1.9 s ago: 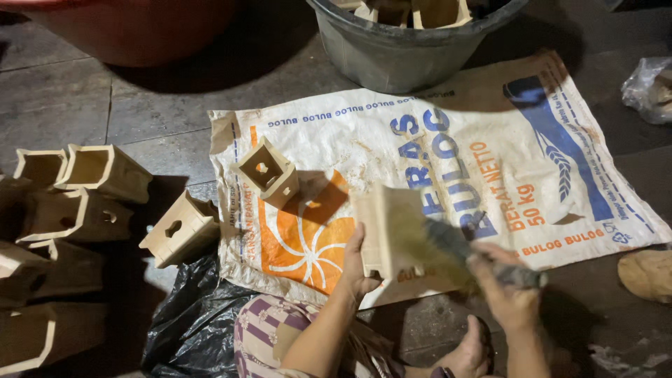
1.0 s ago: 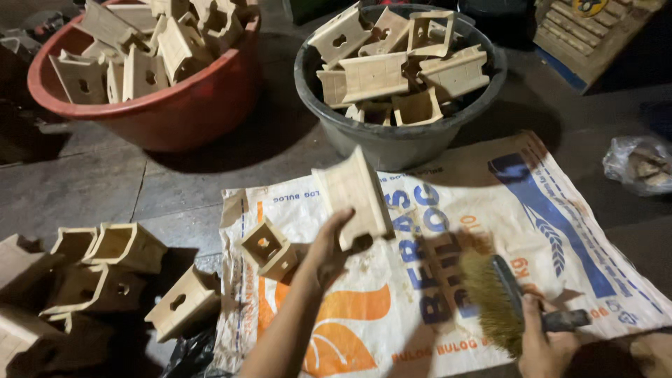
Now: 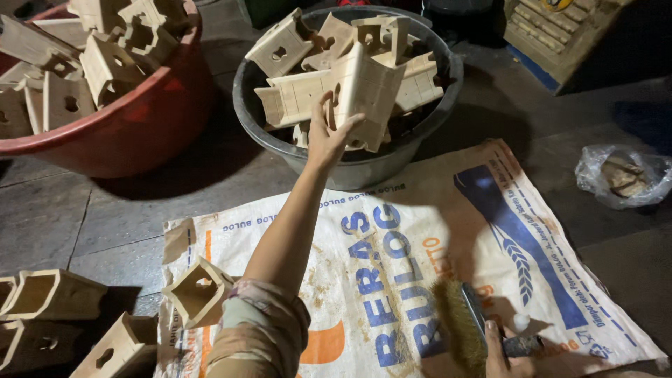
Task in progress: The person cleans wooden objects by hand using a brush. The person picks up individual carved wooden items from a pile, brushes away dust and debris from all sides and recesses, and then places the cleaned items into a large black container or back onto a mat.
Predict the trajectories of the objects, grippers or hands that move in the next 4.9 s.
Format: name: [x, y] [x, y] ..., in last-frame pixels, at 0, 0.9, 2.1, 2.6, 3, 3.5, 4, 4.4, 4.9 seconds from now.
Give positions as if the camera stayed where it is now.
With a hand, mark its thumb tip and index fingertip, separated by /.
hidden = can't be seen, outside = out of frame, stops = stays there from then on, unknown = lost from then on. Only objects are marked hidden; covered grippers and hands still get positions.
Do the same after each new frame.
hand brush with black handle and yellowish bristles: [472, 320] [486, 282] [393, 213] [367, 200] [367, 231] [434, 314] [447, 305] [457, 308] [477, 299]
carved hollow wooden holder: [364, 97] [344, 134] [344, 134] [344, 134] [344, 134] [344, 134] [344, 134] [344, 134] hidden
left hand: [363, 117]/[332, 92] outside/[376, 359] unknown
right hand: [494, 324]/[495, 327] [518, 301]/[533, 301] [384, 203]/[388, 176] [354, 194]/[368, 150] [365, 220]/[378, 190] [448, 305]/[448, 298] [467, 295]/[468, 301] [475, 295]/[476, 294] [503, 295]/[497, 294]

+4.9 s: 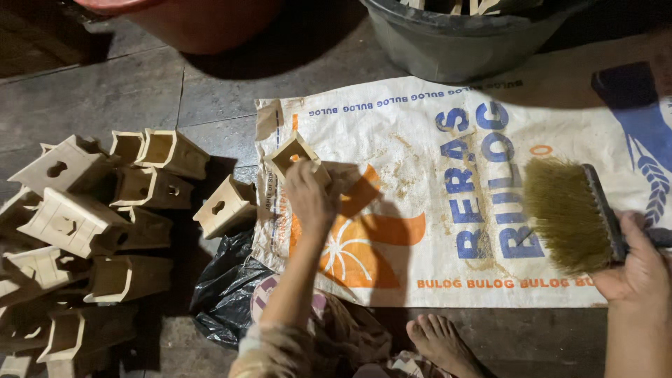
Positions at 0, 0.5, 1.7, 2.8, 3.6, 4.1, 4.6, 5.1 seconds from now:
hand brush with black handle and yellowish bristles: [586, 214] [567, 230] [554, 232] [551, 236] [555, 241] [575, 225] [509, 207] [527, 202]
carved hollow wooden holder: [296, 163] [374, 197] [399, 196] [398, 198] [403, 197] [416, 207] [426, 220] [422, 225]
left hand: [338, 178]/[309, 164] [376, 218]/[389, 220] [421, 212]/[410, 218] [414, 223]/[409, 223] [447, 237]/[418, 221] [406, 237]/[408, 229] [422, 249]/[421, 250] [417, 256]/[415, 259]
right hand: [625, 213]/[614, 212] [595, 229]/[601, 227] [575, 226]/[587, 223] [571, 230]/[581, 231] [574, 235]/[585, 231] [608, 228]/[616, 224] [533, 211]/[539, 206] [545, 202]/[554, 200]

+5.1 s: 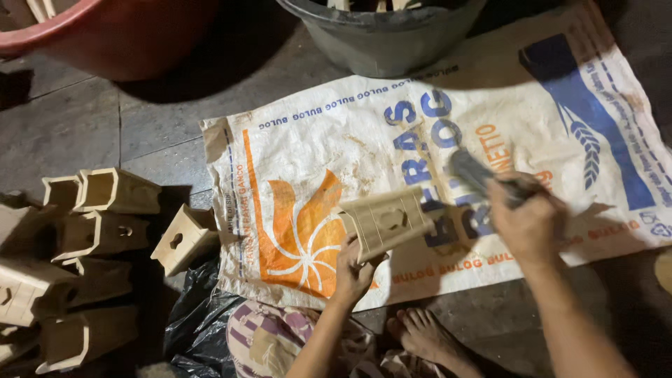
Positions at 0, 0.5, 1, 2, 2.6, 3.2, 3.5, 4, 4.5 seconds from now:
hand brush with black handle and yellowish bristles: [478, 184] [469, 190] [477, 190] [438, 208] [415, 224] [463, 216] [473, 201] [437, 210] [444, 204]
carved hollow wooden holder: [386, 222] [387, 224] [386, 225] [376, 217] [366, 202] [376, 223] [400, 228] [359, 198] [378, 191]
left hand: [386, 253]/[384, 257] [383, 252]/[367, 234] [389, 252]/[379, 244] [351, 231]/[367, 218] [342, 222]/[358, 211] [340, 219]/[356, 217] [352, 214]/[381, 212] [333, 217]/[351, 203] [348, 212]/[366, 197]
right hand: [494, 181]/[502, 179] [499, 180]/[502, 178] [511, 178]/[516, 183] [469, 208]/[474, 200] [438, 242]/[435, 222] [489, 205]/[495, 201] [509, 208]/[523, 196] [461, 223]/[472, 204] [474, 200]/[480, 189]

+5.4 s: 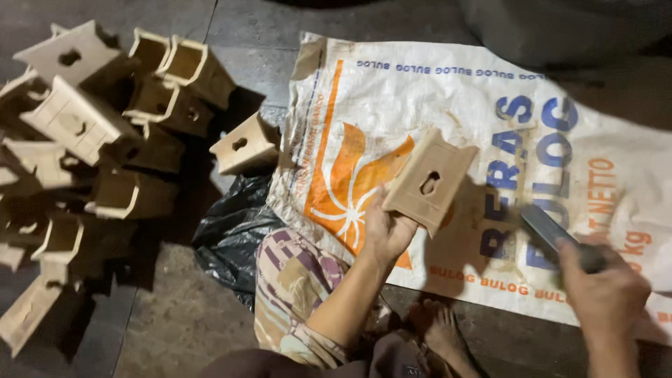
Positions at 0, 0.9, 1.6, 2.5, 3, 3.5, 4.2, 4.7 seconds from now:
hand brush with black handle and yellowish bristles: [546, 233] [559, 219] [567, 232] [552, 221] [505, 237] [576, 228] [557, 226] [506, 233]
carved hollow wooden holder: [430, 182] [431, 191] [426, 194] [471, 233] [458, 230] [422, 224] [418, 222] [420, 213]
left hand: [381, 180]/[415, 170] [393, 197]/[401, 194] [384, 185]/[411, 189] [476, 245]/[418, 170] [451, 238]/[415, 164] [388, 218]/[419, 205] [388, 203]/[414, 205] [396, 201]/[423, 203]
right hand: [567, 243]/[585, 241] [570, 234]/[586, 231] [585, 243]/[601, 240] [567, 240]/[574, 234] [534, 255]/[537, 242] [597, 235]/[610, 261] [571, 240]/[585, 236] [514, 259]/[524, 239]

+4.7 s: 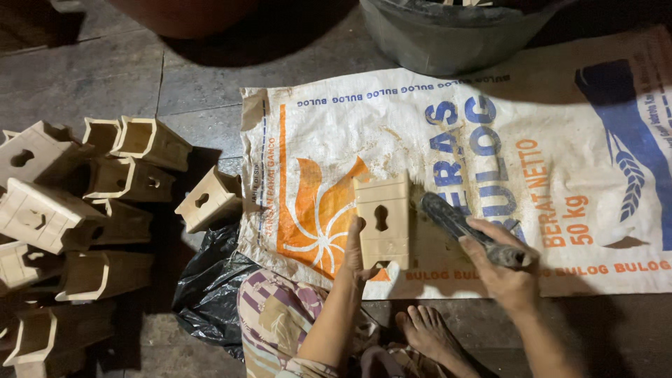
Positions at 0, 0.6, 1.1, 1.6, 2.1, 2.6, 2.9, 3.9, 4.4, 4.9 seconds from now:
hand brush with black handle and yellowish bristles: [454, 223] [505, 218] [494, 214] [451, 229] [437, 224] [483, 216] [474, 225] [473, 225] [419, 257] [496, 218]
carved hollow wooden holder: [382, 223] [389, 234] [381, 224] [390, 214] [386, 238] [379, 228] [378, 225] [387, 216] [398, 217] [386, 213]
left hand: [357, 217]/[383, 213] [357, 226]/[383, 216] [348, 216]/[371, 209] [384, 225]/[356, 183] [360, 229]/[386, 221] [348, 225]/[378, 216] [343, 215]/[373, 211] [359, 218]/[385, 212] [363, 210]/[397, 212] [380, 230]/[391, 207]
right hand: [466, 245]/[471, 224] [552, 227]/[546, 216] [518, 221]/[522, 216] [463, 248]/[470, 232] [469, 237]/[465, 224] [499, 225]/[500, 218] [504, 226]/[504, 221] [502, 233]/[500, 225] [480, 255]/[462, 244] [523, 225]/[544, 235]

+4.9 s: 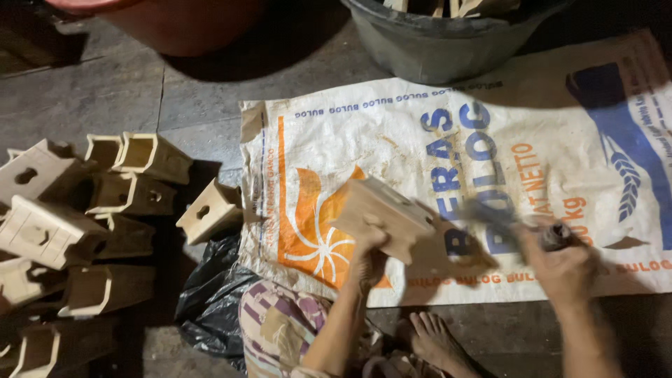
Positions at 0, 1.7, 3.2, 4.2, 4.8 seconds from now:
hand brush with black handle and yellowish bristles: [494, 220] hidden [585, 181] [586, 191] [516, 228]
carved hollow wooden holder: [384, 218] [400, 249] [400, 239] [408, 240] [397, 237]
left hand: [379, 235]/[390, 213] [395, 280]/[398, 222] [397, 271]/[376, 212] [404, 268]/[383, 210] [383, 260]/[368, 206]

